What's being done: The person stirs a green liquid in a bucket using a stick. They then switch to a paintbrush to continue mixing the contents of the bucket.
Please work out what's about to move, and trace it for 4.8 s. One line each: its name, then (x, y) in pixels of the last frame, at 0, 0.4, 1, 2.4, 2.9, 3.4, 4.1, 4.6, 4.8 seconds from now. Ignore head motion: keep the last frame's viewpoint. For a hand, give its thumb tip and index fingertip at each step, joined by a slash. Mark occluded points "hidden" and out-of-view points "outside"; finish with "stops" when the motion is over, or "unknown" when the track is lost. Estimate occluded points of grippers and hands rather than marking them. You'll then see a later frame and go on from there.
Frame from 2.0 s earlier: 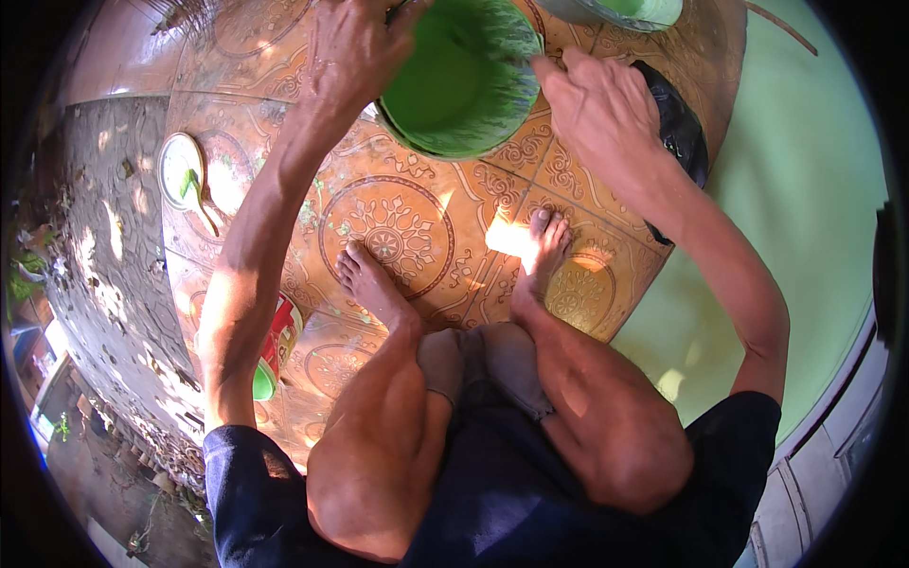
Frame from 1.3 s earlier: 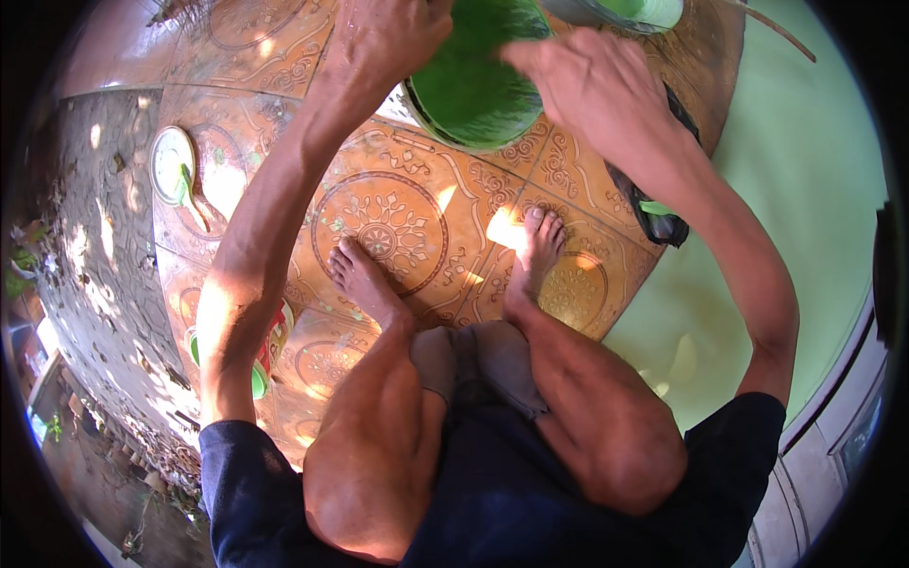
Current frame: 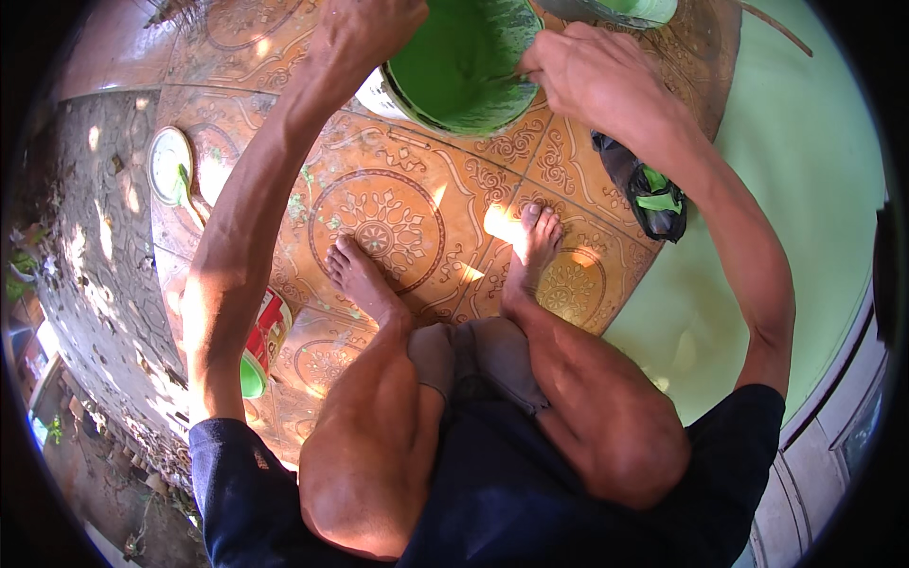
white bucket of green paint: (452, 60) (453, 68) (448, 116) (469, 76) stops
short paint-coated stirring stick: (503, 78) (498, 85) (492, 96) (493, 17) (494, 102) (529, 65) (543, 38) (536, 79) (537, 43)
left hand: outside outside (375, 130)/(359, 112) outside outside outside outside outside outside
right hand: (551, 61)/(545, 58) (550, 72)/(540, 61) (559, 114)/(555, 107) (559, 27)/(529, 16) (550, 115)/(547, 113) (577, 83)/(553, 65) (577, 67)/(568, 55) (570, 76)/(580, 78) (571, 53)/(581, 55)

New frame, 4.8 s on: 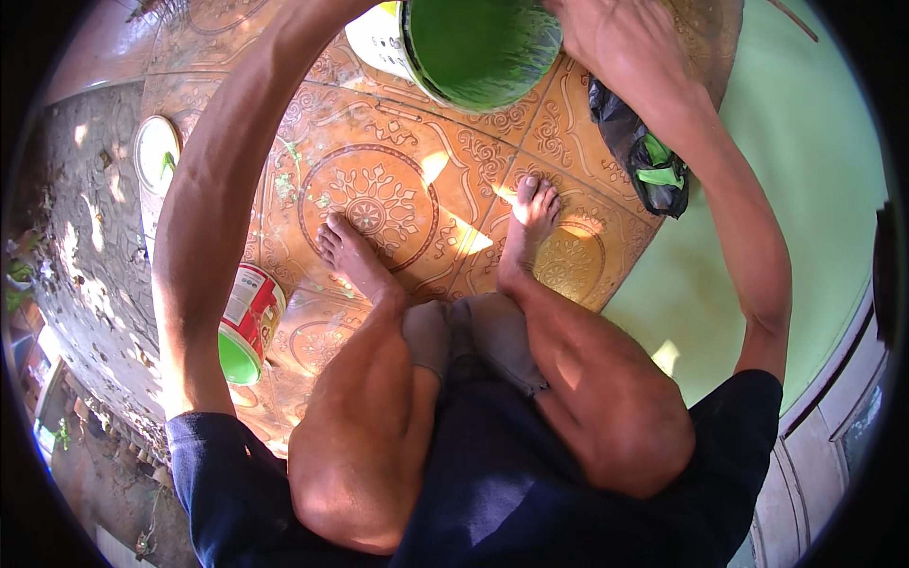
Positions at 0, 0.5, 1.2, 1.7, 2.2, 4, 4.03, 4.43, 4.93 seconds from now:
short paint-coated stirring stick: (531, 9) (533, 7) (522, 32) (514, 50) (523, 7) (500, 46) (497, 31) (518, 57) hidden
right hand: (567, 18)/(578, 21) (567, 33)/(576, 34) (564, 21)/(576, 32) (554, 37)/(562, 43) (566, 27)/(573, 33) (543, 21)/(543, 21) (541, 14)/(539, 14) (554, 36)/(563, 39) outside/(562, 1)

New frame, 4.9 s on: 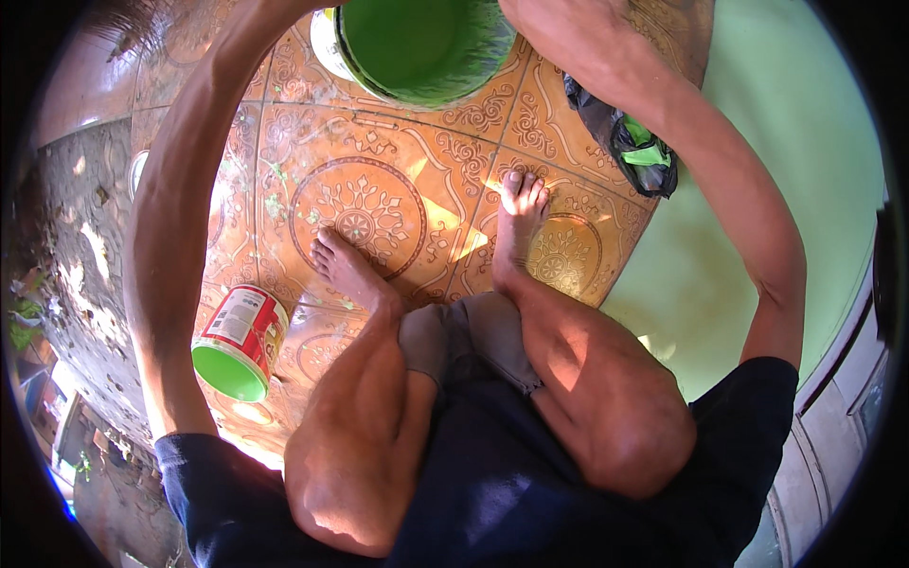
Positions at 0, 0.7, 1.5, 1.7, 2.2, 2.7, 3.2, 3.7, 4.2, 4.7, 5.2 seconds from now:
short paint-coated stirring stick: hidden hidden (461, 18) hidden hidden hidden (479, 28) outside (468, 41) outside (458, 15)
right hand: outside outside (502, 21)/(508, 28) (489, 14)/(498, 20) (506, 3)/(517, 12) outside (514, 7)/outside outside (512, 8)/(510, 2) outside (504, 0)/outside

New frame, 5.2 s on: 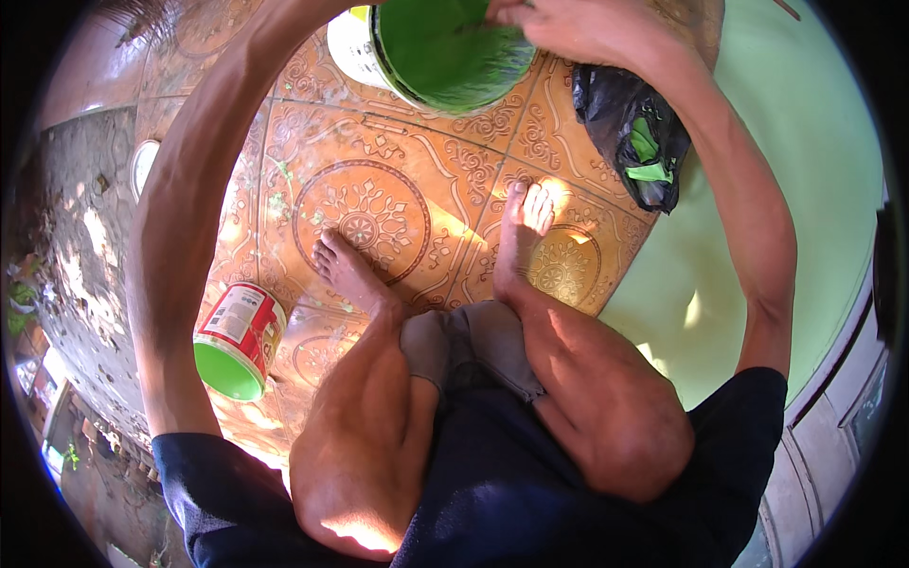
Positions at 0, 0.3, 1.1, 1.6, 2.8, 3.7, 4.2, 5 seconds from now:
white bucket of green paint: (436, 43) (437, 42) (444, 29) (446, 31) (442, 31) (446, 22) (431, 18) (432, 25)
short paint-coated stirring stick: (477, 26) (504, 4) (518, 6) (519, 28) (516, 37) outside outside (519, 41)
right hand: (523, 14)/(526, 11) (533, 8)/(538, 0) (554, 11)/(548, 4) (546, 19)/(541, 17) (540, 20)/(534, 18) (649, 9)/outside (654, 41)/(624, 14) (606, 60)/(569, 38)

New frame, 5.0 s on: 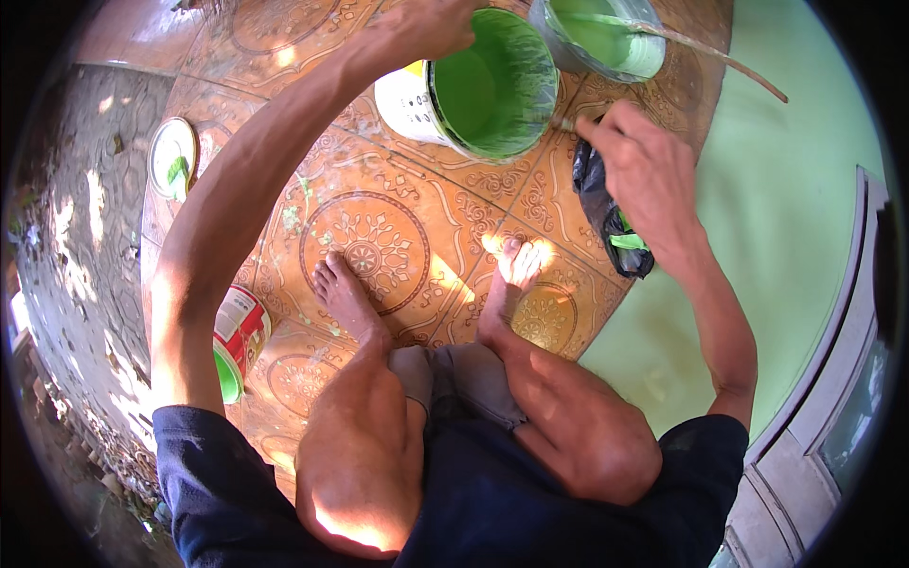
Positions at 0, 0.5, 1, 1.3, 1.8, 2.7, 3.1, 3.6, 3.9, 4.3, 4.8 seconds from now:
short paint-coated stirring stick: (547, 118) (535, 69) (515, 89) (521, 120) (548, 84) (548, 106) (550, 88) (538, 106) (531, 88) (557, 89) (554, 89)
left hand: (453, 29)/(477, 12) (478, 31)/(494, 22) (479, 31)/(498, 24) (474, 30)/(491, 22) (482, 28)/(502, 19) (484, 28)/(501, 19) (483, 29)/(499, 19) (480, 31)/(496, 20) (465, 27)/(483, 13) (486, 30)/(499, 18) (486, 32)/(501, 22)
right hand: (612, 143)/(586, 122) (584, 99)/(568, 75) (555, 98)/(543, 96) (560, 114)/(560, 108) (574, 95)/(567, 90) (575, 102)/(572, 99) (573, 100)/(568, 93) (567, 99)/(561, 99) (562, 94)/(553, 91) (584, 91)/(578, 86) (575, 98)/(573, 96)

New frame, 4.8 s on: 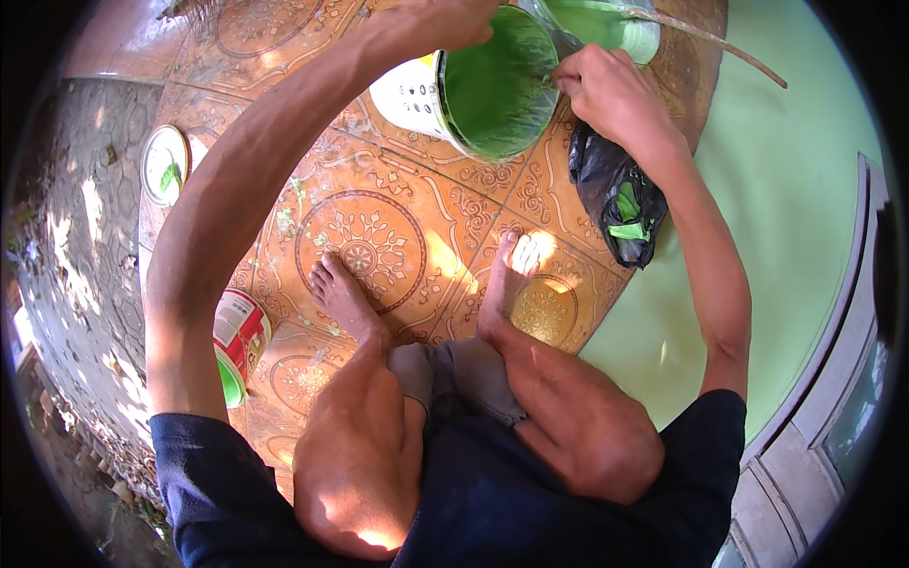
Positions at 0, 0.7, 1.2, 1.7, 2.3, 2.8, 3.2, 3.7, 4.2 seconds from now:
white bucket of green paint: (467, 82) (469, 83) (469, 83) (464, 82) (464, 81) (456, 76) (443, 83) (430, 87) (430, 87)
short paint-coated stirring stick: (544, 78) (511, 41) (512, 113) (510, 101) (523, 88) (533, 71) (510, 108) (489, 102) (490, 119)
left hand: (472, 23)/(488, 12) (473, 18)/(486, 5) (472, 18)/(493, 5) (465, 20)/(484, 8) (462, 13)/(481, 2) (441, 14)/(458, 2) (384, 30)/(400, 7) (381, 40)/(362, 18) (195, 208)/(177, 216)
right hand: (566, 87)/(564, 85) (553, 54)/(538, 46) (540, 108)/(538, 102) (547, 96)/(537, 88) (553, 86)/(542, 76) (615, 109)/(601, 87) (586, 138)/(560, 110) (591, 139)/(573, 114) (582, 156)/(562, 128)

